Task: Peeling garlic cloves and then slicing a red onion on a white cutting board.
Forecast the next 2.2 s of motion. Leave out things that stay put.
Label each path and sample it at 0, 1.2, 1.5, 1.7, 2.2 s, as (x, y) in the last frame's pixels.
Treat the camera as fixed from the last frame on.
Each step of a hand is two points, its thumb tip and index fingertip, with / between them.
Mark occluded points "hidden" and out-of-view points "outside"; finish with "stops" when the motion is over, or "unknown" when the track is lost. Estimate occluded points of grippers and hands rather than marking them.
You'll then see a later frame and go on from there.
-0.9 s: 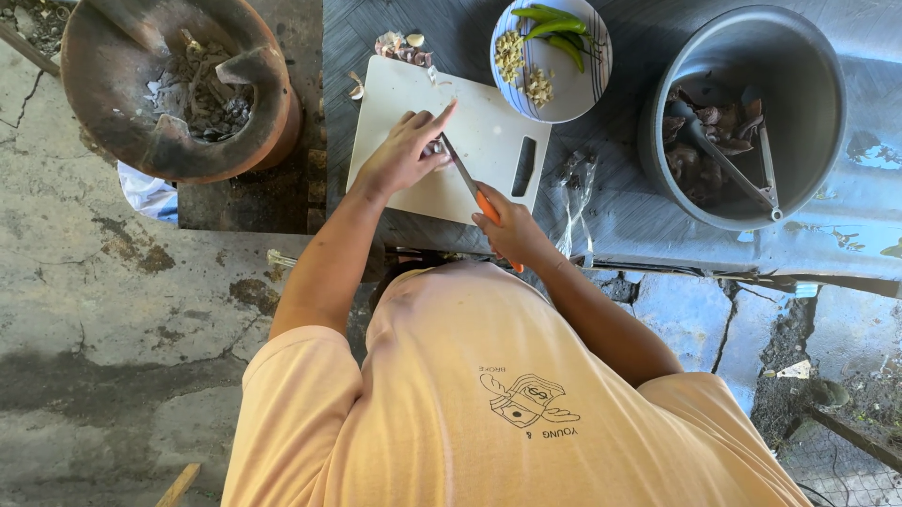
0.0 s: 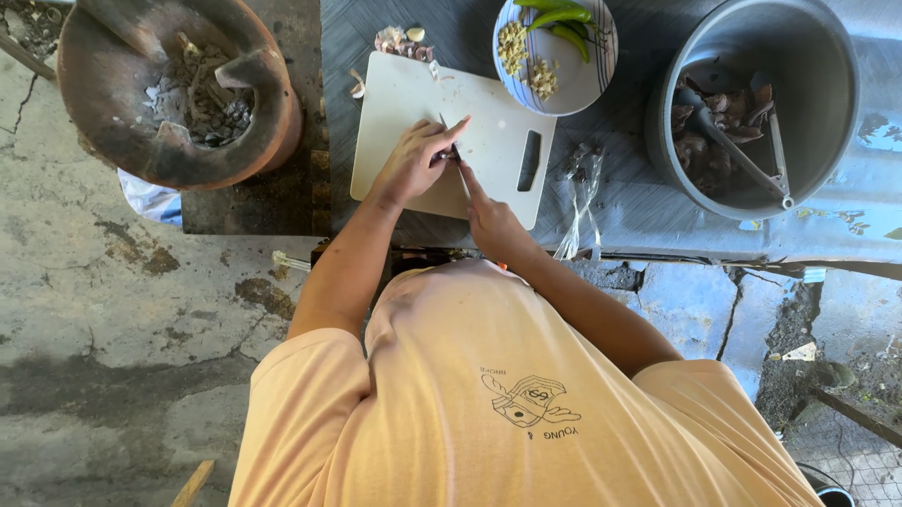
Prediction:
orange-handled kitchen knife: (468, 184) (466, 184) (467, 202) (464, 204) (458, 179)
left hand: (444, 162)/(469, 117) (446, 163)/(458, 110) (437, 160)/(457, 108) (442, 167)/(459, 119) (439, 161)/(453, 109)
right hand: (470, 211)/(468, 162) (466, 206)/(463, 159) (465, 218)/(463, 169) (463, 218)/(458, 172) (456, 196)/(451, 146)

